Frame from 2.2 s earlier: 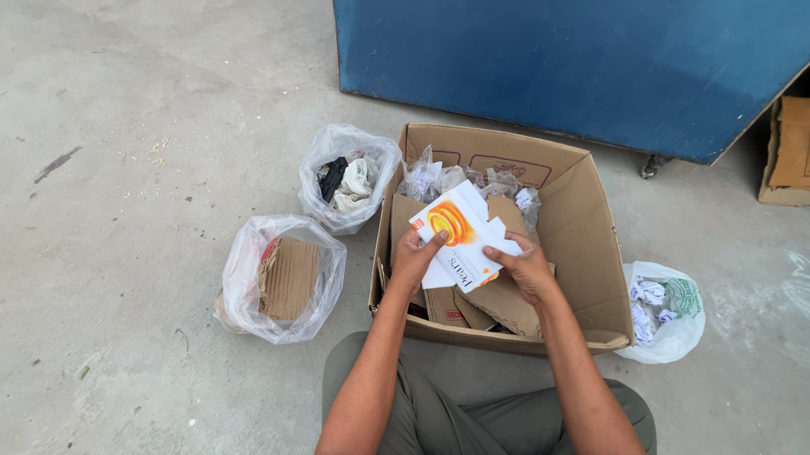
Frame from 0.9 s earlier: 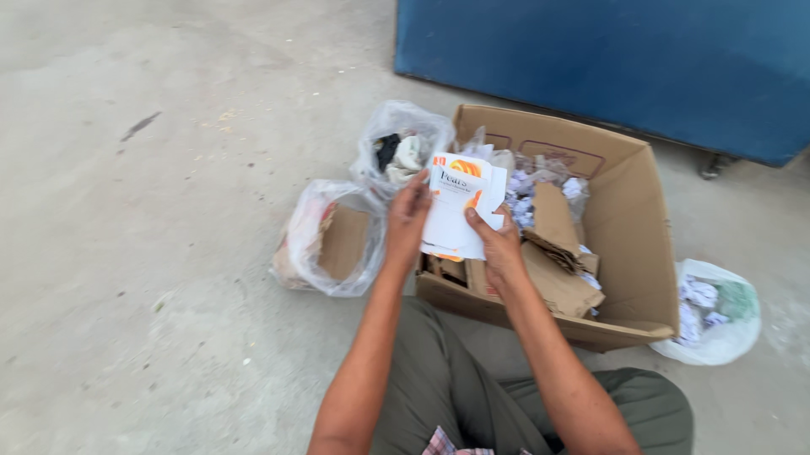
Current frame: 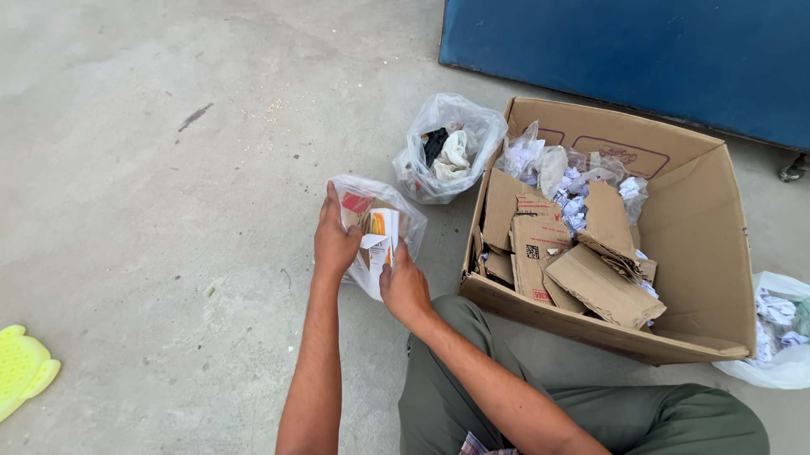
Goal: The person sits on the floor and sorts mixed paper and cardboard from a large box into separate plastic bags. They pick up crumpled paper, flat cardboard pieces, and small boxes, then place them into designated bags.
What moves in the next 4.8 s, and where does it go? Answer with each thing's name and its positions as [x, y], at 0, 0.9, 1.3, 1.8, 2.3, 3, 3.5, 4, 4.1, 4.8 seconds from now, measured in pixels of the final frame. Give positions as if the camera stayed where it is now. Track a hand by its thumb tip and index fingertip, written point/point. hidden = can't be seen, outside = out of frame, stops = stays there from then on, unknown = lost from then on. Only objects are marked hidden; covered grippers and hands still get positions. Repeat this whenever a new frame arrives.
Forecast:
flattened white and orange Pears soap carton: [382, 240] [365, 223] [368, 234] [383, 228] [377, 222] [384, 235] [377, 247] stops
translucent plastic bag of cardboard pieces: [376, 235] [368, 225] [349, 233] [354, 230] [361, 234] [366, 238] [360, 237] [361, 240] [360, 242] [352, 241]
torn cardboard piece with red SAVER print: [356, 210] [356, 210] [356, 210] [356, 210] [356, 210] [356, 210] [365, 215] [373, 220] [377, 225] [355, 216]
left hand: [353, 228]/[327, 181] [341, 244]/[326, 203] [315, 234]/[302, 200] [379, 247]/[363, 226] [391, 247]/[379, 217] [390, 225]/[381, 208] [327, 226]/[325, 215] [387, 239]/[381, 222] [380, 244]/[372, 221] [383, 245]/[332, 207]
right hand: [390, 270]/[399, 240] [370, 228]/[387, 219] [382, 237]/[394, 212] [413, 221]/[405, 224] [413, 220]/[406, 219] [418, 220]/[411, 220] [408, 223]/[403, 223] [402, 218]/[392, 220] [405, 217]/[393, 218] [392, 229]/[391, 219]

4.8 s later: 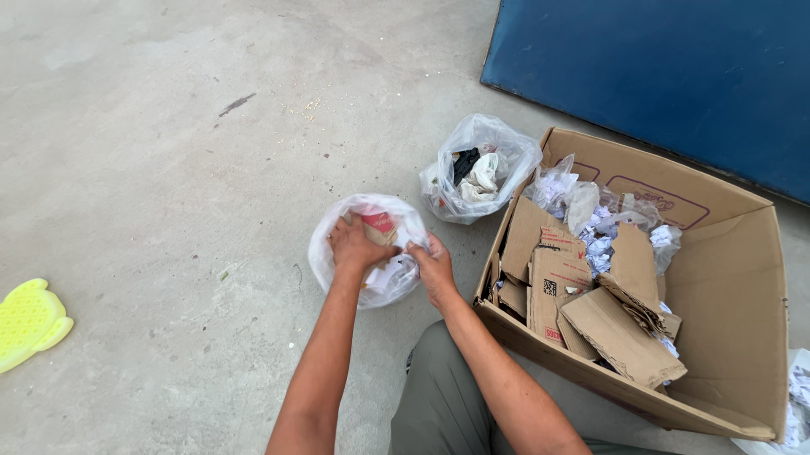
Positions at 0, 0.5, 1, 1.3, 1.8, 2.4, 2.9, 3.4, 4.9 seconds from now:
translucent plastic bag of cardboard pieces: [370, 249] [375, 251] [374, 252] [373, 248] [369, 249] [379, 252] [394, 249] [398, 252] [387, 239]
torn cardboard piece with red SAVER print: [376, 229] [386, 234] [387, 240] [386, 239] [381, 238] [390, 239] [400, 241] [407, 246] [382, 235]
left hand: [399, 258]/[355, 212] [394, 257]/[372, 215] [402, 259]/[382, 225] [400, 248]/[376, 218] [402, 246]/[370, 217] [406, 238]/[380, 212] [419, 255]/[397, 223] [425, 264]/[397, 220] [343, 222]/[345, 196]
right hand: [411, 244]/[411, 233] [416, 235]/[409, 238] [417, 235]/[409, 242] [419, 234]/[410, 242] [413, 239]/[403, 237] [432, 233]/[422, 231] [450, 223]/[440, 222] [452, 232]/[454, 222] [377, 256]/[371, 242]

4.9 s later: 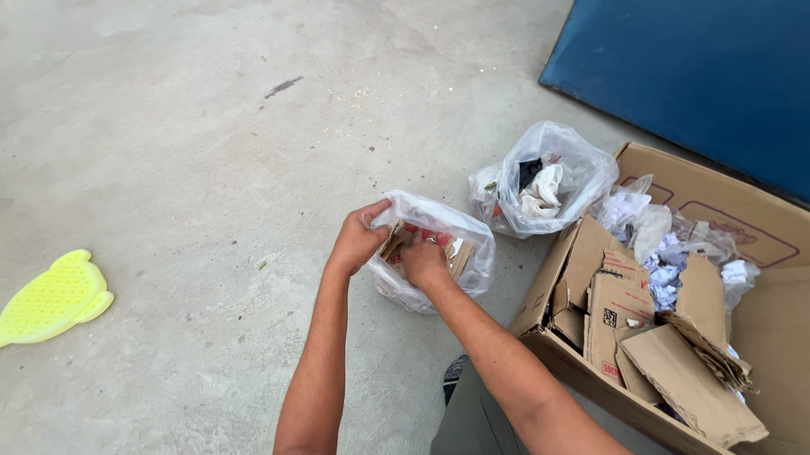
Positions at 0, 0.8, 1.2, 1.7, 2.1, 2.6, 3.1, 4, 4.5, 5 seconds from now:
translucent plastic bag of cardboard pieces: [430, 253] [447, 262] [449, 262] [454, 270] [442, 276] stops
torn cardboard piece with red SAVER print: [427, 249] [443, 266] stops
cardboard piece with QR code: [620, 313] [620, 313] [620, 313] [620, 313] [620, 313] [620, 313] [611, 330] [601, 318] [603, 325] [602, 327]
bunch of crumpled white paper: hidden hidden hidden hidden hidden hidden hidden [628, 274] [657, 269] [698, 292]
left hand: [386, 230]/[390, 202] [415, 295]/[419, 213] [417, 279]/[413, 193] [415, 282]/[433, 207] [447, 302]/[459, 243] [493, 337]/[485, 305] [653, 311]/[642, 274] [651, 288]/[639, 253] [659, 298]/[649, 267] [686, 310]/[664, 275]
right hand: [412, 265]/[406, 249] [489, 274]/[472, 215] [495, 300]/[467, 236] [490, 308]/[474, 262] [501, 304]/[498, 270] [653, 316]/[660, 299] [669, 340]/[675, 322] [627, 293]/[636, 260] [657, 285]/[667, 261] [687, 313]/[701, 292]

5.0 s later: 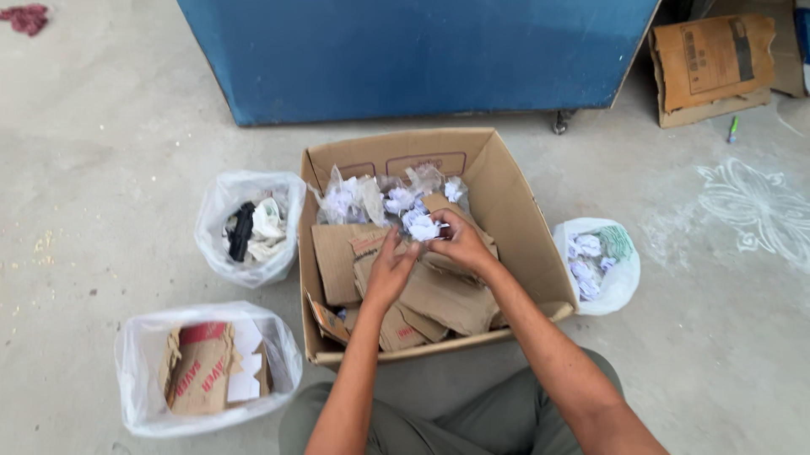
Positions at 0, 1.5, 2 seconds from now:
bunch of crumpled white paper: [423, 226] [585, 254] [615, 274]
left hand: [416, 248]/[397, 229] [565, 230]/[580, 227] [619, 297]/[592, 284]
right hand: [429, 245]/[430, 223] [591, 269]/[591, 237] [628, 268]/[635, 249]

